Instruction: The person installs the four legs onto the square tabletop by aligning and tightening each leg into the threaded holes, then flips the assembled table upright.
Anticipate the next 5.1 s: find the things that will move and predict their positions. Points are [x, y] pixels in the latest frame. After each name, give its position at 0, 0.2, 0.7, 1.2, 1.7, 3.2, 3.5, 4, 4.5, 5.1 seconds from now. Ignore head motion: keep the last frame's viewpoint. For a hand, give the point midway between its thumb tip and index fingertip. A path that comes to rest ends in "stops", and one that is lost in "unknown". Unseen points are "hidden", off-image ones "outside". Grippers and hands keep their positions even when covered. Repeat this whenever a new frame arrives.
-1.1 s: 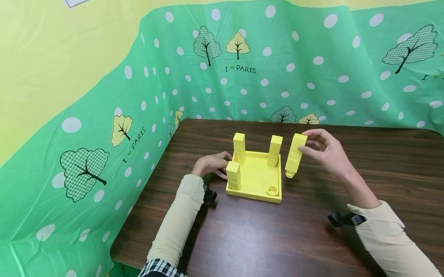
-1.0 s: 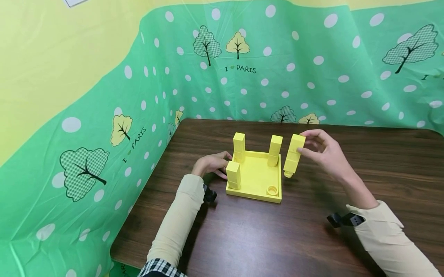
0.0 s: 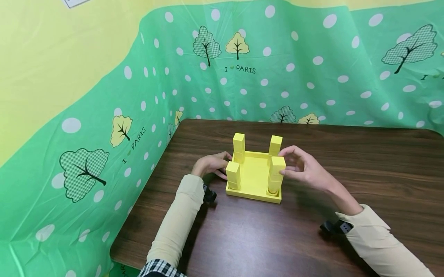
right hand: [288, 165] [287, 167] [285, 171] [289, 173] [287, 163] [279, 166] [280, 168] [282, 172] [281, 171] [283, 169]

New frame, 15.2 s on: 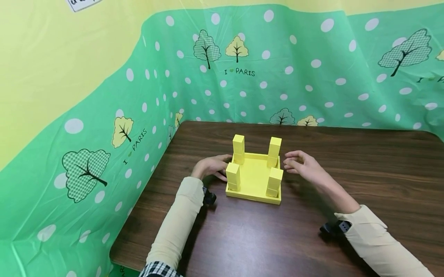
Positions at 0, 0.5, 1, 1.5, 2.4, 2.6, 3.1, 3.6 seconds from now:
yellow square tabletop with attached legs: [254, 178] [254, 177] [255, 178] [260, 164] [272, 137] [274, 135] [275, 138] hidden
yellow threaded table leg: [274, 182] [274, 182] [274, 182] [282, 181] [296, 151] [295, 160] [293, 171] hidden
left hand: [240, 163] [240, 163] [244, 163] [244, 150] [252, 135] stops
right hand: [293, 158] [288, 170] [284, 171] [291, 159] [309, 140] stops

